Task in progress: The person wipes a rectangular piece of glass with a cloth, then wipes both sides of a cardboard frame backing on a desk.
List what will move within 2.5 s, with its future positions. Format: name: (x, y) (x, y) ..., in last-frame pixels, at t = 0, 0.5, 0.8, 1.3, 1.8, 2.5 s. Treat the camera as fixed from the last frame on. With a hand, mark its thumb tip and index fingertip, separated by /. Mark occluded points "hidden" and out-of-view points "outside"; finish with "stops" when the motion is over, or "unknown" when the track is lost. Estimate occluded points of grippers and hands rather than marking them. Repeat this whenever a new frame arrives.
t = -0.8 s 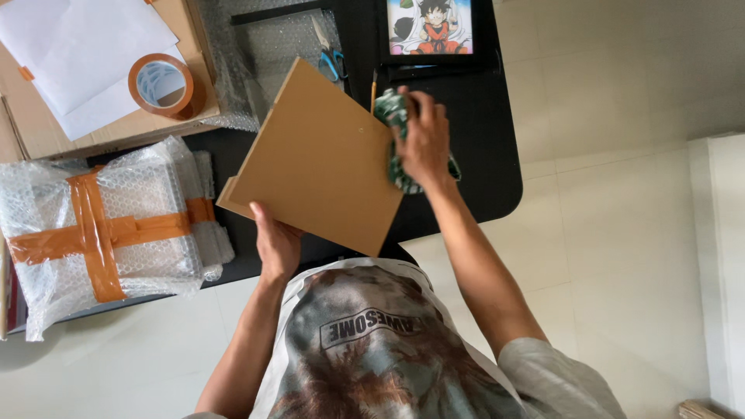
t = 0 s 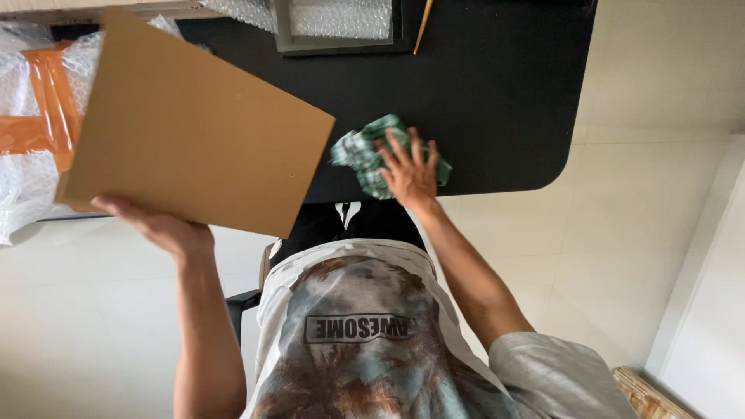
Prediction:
brown cardboard frame backing: (196, 130) (310, 147) stops
green plaid cloth: (382, 157) (406, 131) (458, 127) (464, 107) (603, 76) (526, 82)
left hand: (102, 203)/(109, 152) (273, 122)/(255, 121) (290, 142)/(267, 114) (365, 149)/(368, 123) (420, 143)/(426, 125) (271, 159)/(261, 151)
right hand: (379, 171)/(377, 142) (413, 145)/(400, 122) (454, 148)/(450, 120) (465, 131)/(456, 99) (586, 86)/(607, 60) (435, 112)/(441, 90)

